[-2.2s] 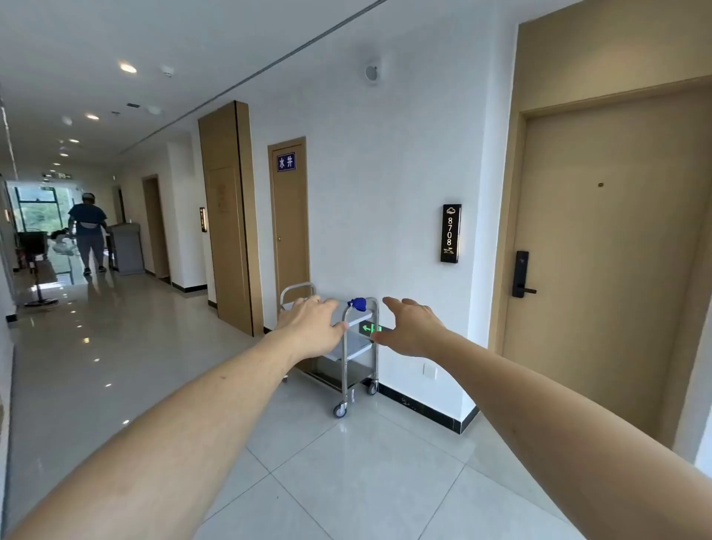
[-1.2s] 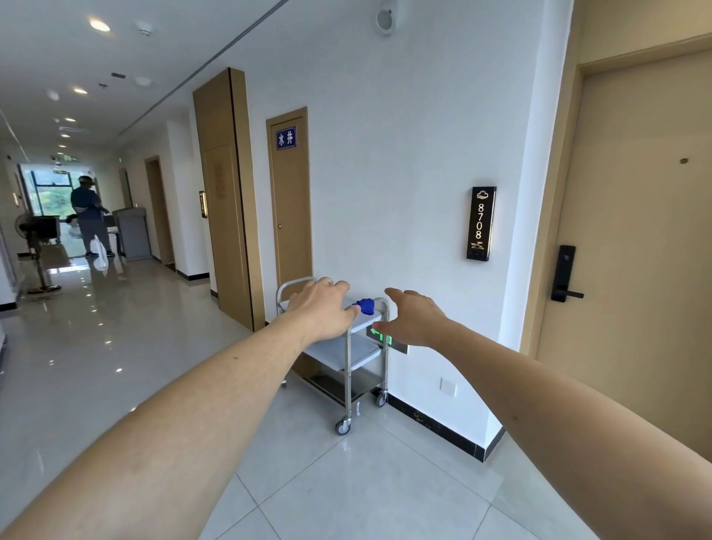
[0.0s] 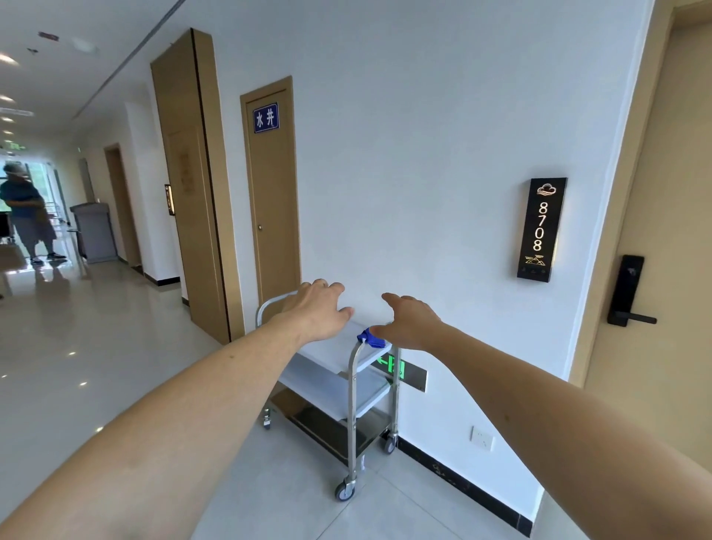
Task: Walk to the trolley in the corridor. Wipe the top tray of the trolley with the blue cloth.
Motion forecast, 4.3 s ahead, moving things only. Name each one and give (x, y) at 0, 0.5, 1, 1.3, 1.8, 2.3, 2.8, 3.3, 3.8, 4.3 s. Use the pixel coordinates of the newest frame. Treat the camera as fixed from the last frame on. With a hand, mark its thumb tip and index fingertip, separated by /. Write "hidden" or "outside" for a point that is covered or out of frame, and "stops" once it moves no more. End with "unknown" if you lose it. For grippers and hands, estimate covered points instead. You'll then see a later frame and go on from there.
blue cloth: (372, 338) (372, 338) (372, 338) (372, 338) (372, 338) (372, 338) (367, 337) (374, 343) (373, 344) (358, 344)
left hand: (351, 305)/(340, 286) (380, 284)/(369, 271) (362, 267)/(355, 257) (343, 255)/(339, 247) (341, 263)/(337, 258) (353, 273)/(348, 270) (358, 312)/(352, 310) (360, 326)/(358, 325) (353, 329)/(356, 328) (340, 329)/(344, 327)
right hand: (373, 327)/(386, 300) (390, 300)/(397, 281) (371, 279)/(381, 264) (354, 266)/(366, 255) (351, 273)/(361, 266) (362, 286)/(369, 283) (363, 324)/(371, 322) (363, 340)/(368, 331) (364, 337)/(369, 332) (350, 338)/(356, 333)

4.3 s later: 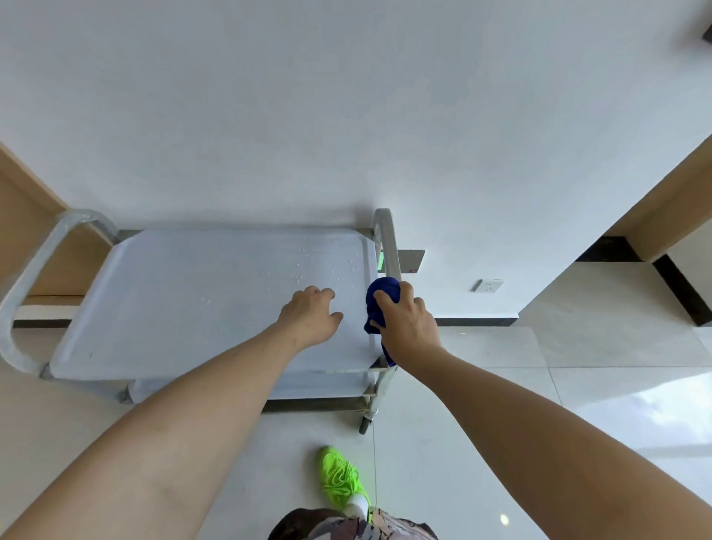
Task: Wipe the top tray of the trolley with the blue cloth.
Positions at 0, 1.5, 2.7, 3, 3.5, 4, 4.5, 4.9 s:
blue cloth: (384, 312) (344, 352) (347, 255) (345, 249) (346, 313) (308, 356) (303, 321) (303, 267)
left hand: (341, 311)/(330, 291) (299, 352)/(297, 317) (303, 347)/(295, 300) (302, 348)/(295, 301) (301, 349)/(297, 302) (251, 332)/(288, 305) (258, 313)/(251, 265) (256, 314)/(254, 262)
right hand: (383, 321)/(383, 300) (306, 345)/(324, 323) (315, 249)/(330, 233) (314, 242)/(329, 226) (311, 304)/(328, 285) (270, 352)/(285, 329) (263, 317)/(279, 292) (270, 260)/(283, 241)

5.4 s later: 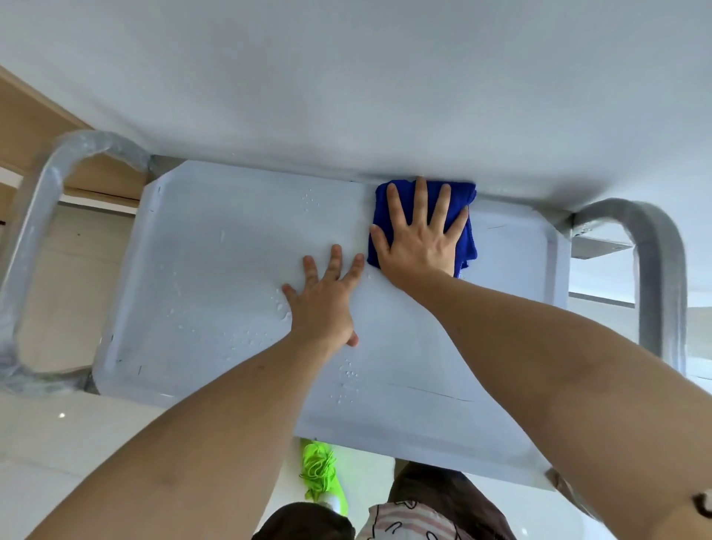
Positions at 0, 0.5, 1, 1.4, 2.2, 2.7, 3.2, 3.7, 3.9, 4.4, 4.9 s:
blue cloth: (423, 227) (411, 301) (344, 405) (298, 422) (310, 316) (315, 224) (307, 248) (234, 373) (209, 397) (176, 370) (171, 318)
left hand: (351, 341)/(357, 252) (361, 344)/(358, 261) (294, 343)/(326, 294) (300, 351)/(313, 290) (243, 278)/(251, 240) (247, 279)/(250, 243) (230, 284)/(252, 242) (206, 284)/(250, 243) (204, 281)/(247, 241) (152, 278)/(151, 229) (108, 307)/(95, 254)
right hand: (378, 225)/(399, 190) (367, 293)/(388, 257) (299, 392)/(330, 353) (245, 418)/(279, 374) (258, 317)/(288, 275) (267, 220)/(299, 184) (259, 239)/(293, 207) (196, 354)/(233, 322) (165, 386)/(205, 352) (124, 371)/(162, 331) (121, 329)/(145, 278)

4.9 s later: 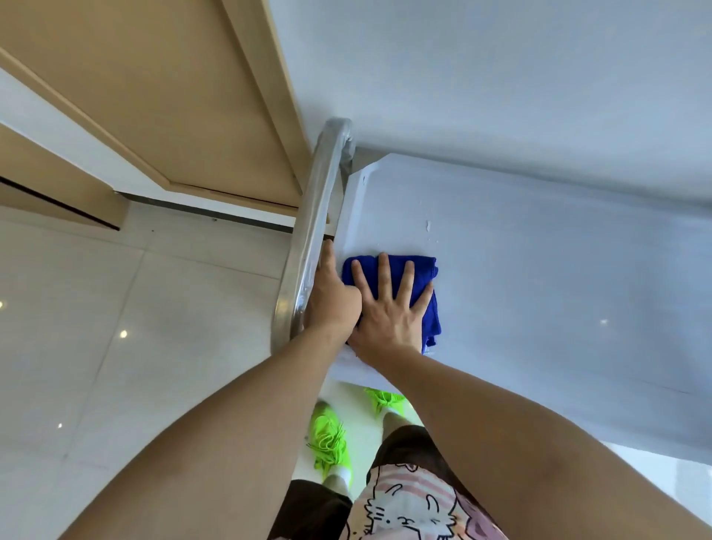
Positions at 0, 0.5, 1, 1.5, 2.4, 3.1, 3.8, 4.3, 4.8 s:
blue cloth: (389, 302) (402, 211) (407, 203) (489, 225) outside (629, 308) (399, 275) (366, 322) (490, 368)
left hand: (340, 288)/(326, 236) (385, 292)/(365, 251) (404, 305)/(382, 254) (467, 289)/(454, 251) (624, 344)/(601, 285) (576, 326)/(573, 279) (385, 392)/(370, 358) (326, 391)/(340, 395) (428, 404)/(432, 388)
right hand: (339, 312)/(360, 262) (360, 204)/(380, 175) (367, 196)/(385, 167) (451, 217)/(468, 188) (687, 255)/(708, 230) (588, 283)/(618, 261) (357, 269)/(376, 237) (329, 321)/(334, 287) (453, 376)/(454, 337)

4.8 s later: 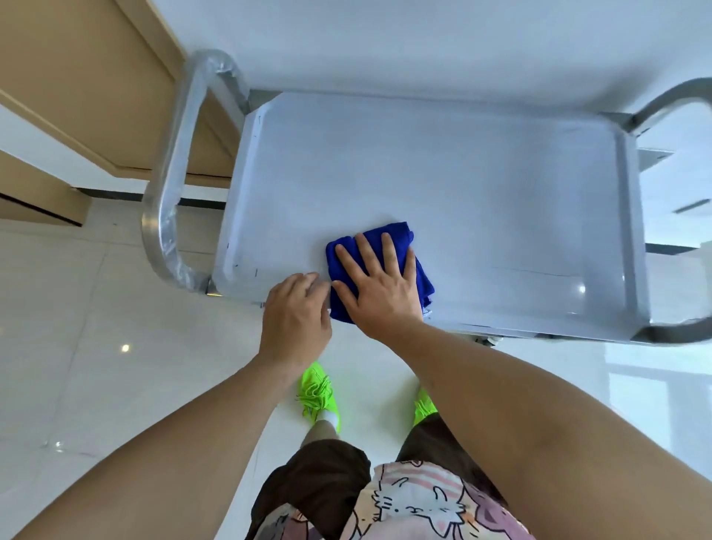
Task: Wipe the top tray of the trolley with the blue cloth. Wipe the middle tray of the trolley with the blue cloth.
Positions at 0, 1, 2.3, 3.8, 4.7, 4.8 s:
blue cloth: (377, 272) (598, 323) (218, 320) (510, 331) (514, 290) (514, 278)
left hand: (317, 305)/(321, 292) (491, 326)/(491, 316) (170, 425)/(170, 405) (461, 344)/(453, 324) (476, 291)/(476, 275) (475, 290)/(475, 274)
right hand: (340, 280)/(345, 248) (567, 312)/(597, 298) (210, 355)/(205, 306) (490, 338)/(497, 313) (488, 279)/(504, 256) (489, 267)/(505, 245)

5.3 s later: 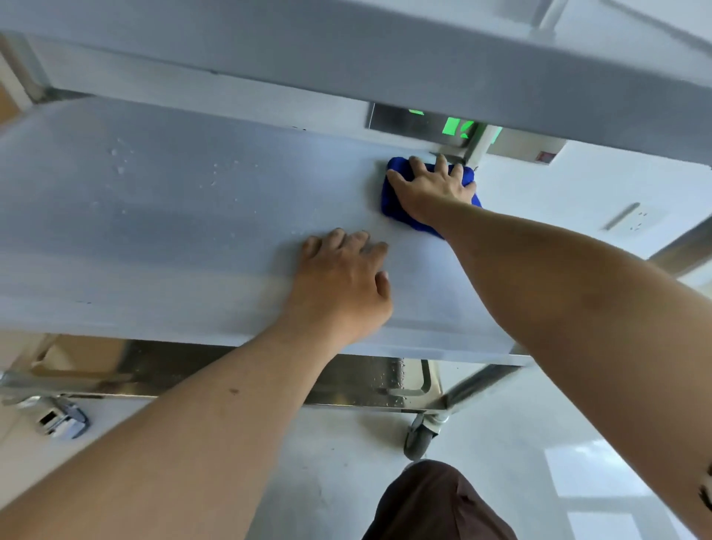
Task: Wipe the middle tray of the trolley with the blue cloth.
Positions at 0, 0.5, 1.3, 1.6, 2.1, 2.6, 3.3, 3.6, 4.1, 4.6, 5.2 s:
blue cloth: (429, 194) (427, 180) (445, 297) (424, 324) (357, 300) (343, 204) (327, 183) (318, 224) (290, 296) (228, 282) (230, 200)
left hand: (380, 271)/(378, 245) (380, 272)/(378, 249) (364, 265)/(354, 270) (349, 279)/(354, 281) (257, 225)/(251, 214) (254, 231)/(245, 207) (254, 231)/(248, 208) (248, 238)/(247, 216) (212, 243)/(230, 237) (133, 215)/(123, 199) (118, 215)/(116, 231)
right hand: (394, 173)/(411, 172) (394, 161)/(411, 159) (397, 270)/(420, 240) (380, 293)/(407, 259) (292, 274)/(334, 240) (295, 186)/(327, 178) (293, 160)/(311, 153) (275, 203)/(294, 182) (226, 273)/(265, 230) (120, 268)/(195, 227) (156, 187)/(202, 167)

